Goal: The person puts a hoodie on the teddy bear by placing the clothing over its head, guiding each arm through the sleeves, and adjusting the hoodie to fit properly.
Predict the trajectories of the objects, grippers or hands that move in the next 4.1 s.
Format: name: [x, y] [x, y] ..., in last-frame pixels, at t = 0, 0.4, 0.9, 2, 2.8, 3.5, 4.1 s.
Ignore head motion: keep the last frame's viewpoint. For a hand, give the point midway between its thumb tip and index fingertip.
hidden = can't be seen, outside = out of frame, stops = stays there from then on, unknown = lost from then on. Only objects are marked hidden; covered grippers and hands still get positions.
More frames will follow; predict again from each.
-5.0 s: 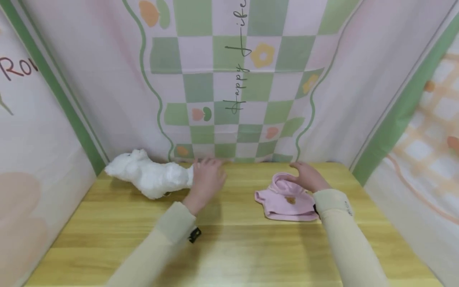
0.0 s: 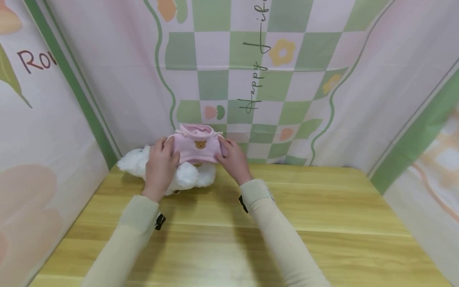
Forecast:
white teddy bear: [178, 177] [179, 180] [166, 164] [166, 171] [167, 172] [182, 172] [206, 173]
small pink hoodie: [197, 146] [197, 155] [195, 170] [191, 182] [192, 183] [203, 188] [224, 194]
left hand: [186, 145] [189, 160] [187, 175] [186, 190] [187, 191] [200, 194] [217, 197]
right hand: [226, 145] [224, 155] [223, 164] [217, 186] [218, 186] [231, 197] [249, 210]

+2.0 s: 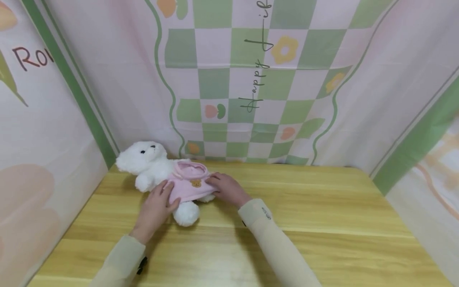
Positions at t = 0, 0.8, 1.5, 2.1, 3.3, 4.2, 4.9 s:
white teddy bear: [166, 172] [166, 172] [181, 173] [206, 174] [220, 178] [224, 196] [221, 198]
small pink hoodie: [191, 182] [192, 183] [203, 188] [224, 195] [233, 199] [222, 167] [218, 169]
left hand: [186, 190] [187, 191] [200, 194] [218, 198] [222, 187] [208, 166] [203, 170]
right hand: [218, 186] [218, 186] [231, 198] [250, 211] [259, 200] [251, 166] [242, 171]

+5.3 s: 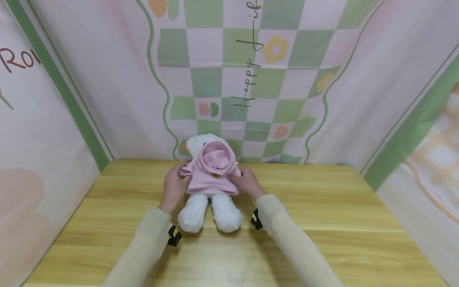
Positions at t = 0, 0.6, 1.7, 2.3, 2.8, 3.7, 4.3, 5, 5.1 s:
white teddy bear: [209, 196] [213, 207] [219, 207] [221, 209] [220, 208] [224, 215] [226, 203] [228, 198] [228, 198]
small pink hoodie: [213, 171] [224, 179] [230, 182] [226, 182] [226, 182] [231, 186] [232, 179] stops
left hand: [199, 170] [208, 178] [220, 177] [215, 175] [216, 178] [218, 179] [220, 178] [225, 194] [225, 192]
right hand: [239, 177] [250, 184] [254, 174] [250, 181] [251, 185] [258, 190] [258, 177] [255, 193] [256, 188]

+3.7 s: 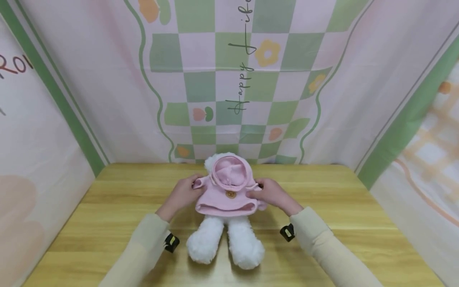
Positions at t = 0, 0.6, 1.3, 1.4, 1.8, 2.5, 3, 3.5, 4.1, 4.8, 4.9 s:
white teddy bear: [226, 218] [227, 206] [229, 200] [229, 200] [229, 200] [229, 200] [229, 200] [229, 200] [229, 200] [229, 200] [230, 197]
small pink hoodie: [229, 190] [229, 182] [230, 183] [231, 182] [227, 174] [227, 149] [228, 151] [226, 145] [226, 147] [225, 152] [224, 153]
left hand: [216, 183] [218, 182] [223, 198] [223, 196] [219, 179] [218, 148] [216, 148] [214, 141] [216, 145] [215, 154] [215, 155]
right hand: [257, 192] [256, 179] [254, 196] [255, 190] [253, 170] [252, 146] [252, 148] [251, 141] [252, 142] [247, 157] [245, 160]

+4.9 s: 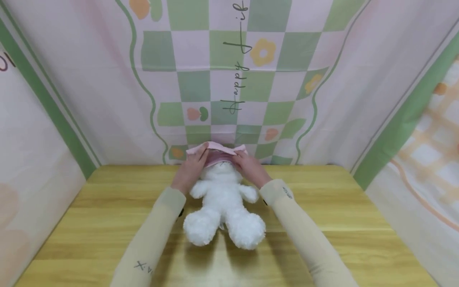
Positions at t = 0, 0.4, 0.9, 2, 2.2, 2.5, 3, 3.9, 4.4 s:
white teddy bear: [223, 201] [221, 200] [220, 203] [221, 210] stops
small pink hoodie: [219, 154] [217, 155] [217, 158] [221, 154] [221, 157] [221, 159] [215, 155] [214, 161] [215, 163]
left hand: [210, 156] [212, 162] [219, 169] [209, 157] [209, 160] [213, 159] [208, 158] [211, 170] [214, 171]
right hand: [241, 161] [240, 165] [241, 167] [246, 154] [244, 160] [242, 159] [243, 162] [245, 172] [245, 171]

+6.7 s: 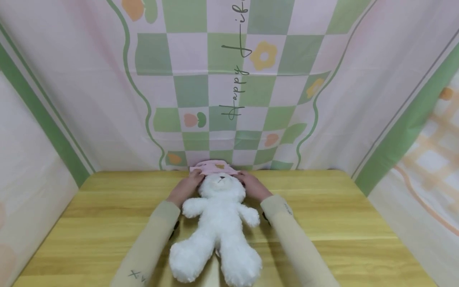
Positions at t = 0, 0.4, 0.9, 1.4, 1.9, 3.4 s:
left hand: [215, 177] [211, 182] [218, 183] [217, 186] [216, 189] [217, 192]
right hand: [243, 179] [246, 180] [247, 183] [247, 187] [245, 191] [247, 194]

